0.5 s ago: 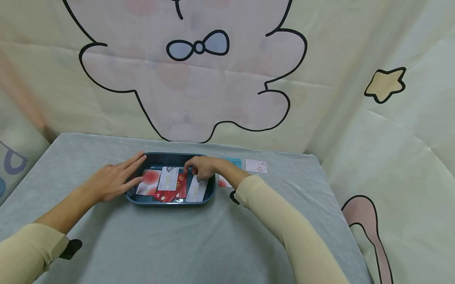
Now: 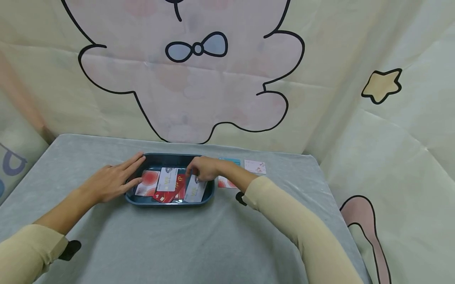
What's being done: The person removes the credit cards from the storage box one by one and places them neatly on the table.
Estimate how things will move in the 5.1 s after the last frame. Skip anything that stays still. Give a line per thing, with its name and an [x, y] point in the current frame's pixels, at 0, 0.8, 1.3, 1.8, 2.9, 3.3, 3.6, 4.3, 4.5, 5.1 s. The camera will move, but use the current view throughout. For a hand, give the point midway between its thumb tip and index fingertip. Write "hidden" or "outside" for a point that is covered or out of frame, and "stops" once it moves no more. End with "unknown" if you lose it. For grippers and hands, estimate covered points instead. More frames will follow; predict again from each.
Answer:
white patterned credit card: [196, 189] [206, 184] [223, 175] [245, 173] [257, 182] stops
right hand: [195, 179] [209, 174] [230, 166] [254, 165] [267, 180] [267, 179] [268, 177] [236, 158] [223, 156] [194, 164]

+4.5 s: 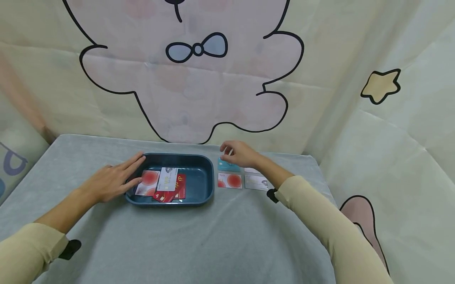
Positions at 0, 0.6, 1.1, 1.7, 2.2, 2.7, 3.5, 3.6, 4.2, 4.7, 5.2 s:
white patterned credit card: [167, 179] [167, 179] [167, 179] [167, 179] [166, 179] [163, 181] [158, 187] stops
right hand: [223, 156] [194, 164] [186, 167] [177, 168] [171, 171] [165, 177] [161, 184] [160, 185] [158, 186] [156, 184] [157, 179]

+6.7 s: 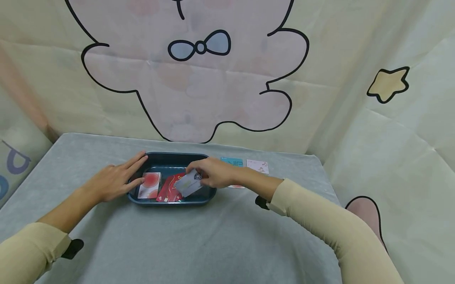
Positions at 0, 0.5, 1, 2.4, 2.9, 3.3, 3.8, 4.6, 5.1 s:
white patterned credit card: [189, 183] [203, 179] [215, 180] [235, 195] [234, 199] [234, 199] [233, 198] [229, 199] [229, 199]
right hand: [195, 179] [209, 174] [223, 176] [245, 193] [243, 196] [242, 196] [244, 196] [222, 170] [195, 177]

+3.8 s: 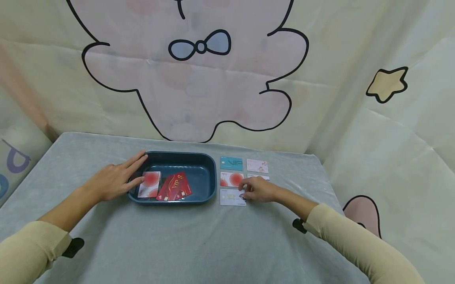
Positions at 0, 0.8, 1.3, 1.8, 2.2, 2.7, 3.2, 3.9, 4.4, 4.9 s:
right hand: [244, 195] [222, 169] [195, 176] [189, 181] [182, 179] [173, 178] [168, 180] [167, 180] [169, 178] [173, 180]

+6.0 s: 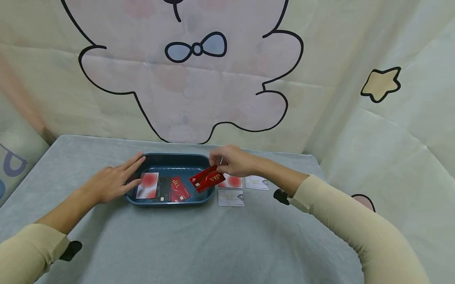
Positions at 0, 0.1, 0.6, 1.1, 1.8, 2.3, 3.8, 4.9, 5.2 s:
red VIP credit card: [208, 179] [213, 178] [235, 179] [254, 190] [260, 197] stops
right hand: [217, 171] [223, 170] [247, 173] [267, 184] [273, 193] [271, 194] [208, 168] [176, 178] [172, 178]

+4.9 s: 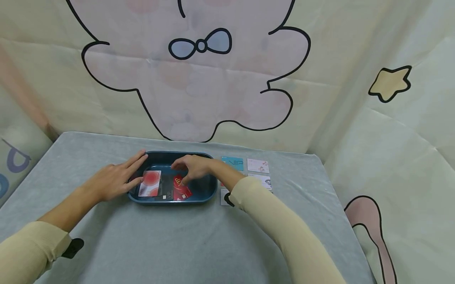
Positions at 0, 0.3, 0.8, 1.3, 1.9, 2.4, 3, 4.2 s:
red VIP credit card: [182, 189] [182, 188] [181, 189] [182, 190] [185, 189] [187, 189] [195, 187] [228, 189]
right hand: [178, 177] [174, 177] [175, 180] [178, 182] [182, 179] [187, 177] [197, 177] [239, 183]

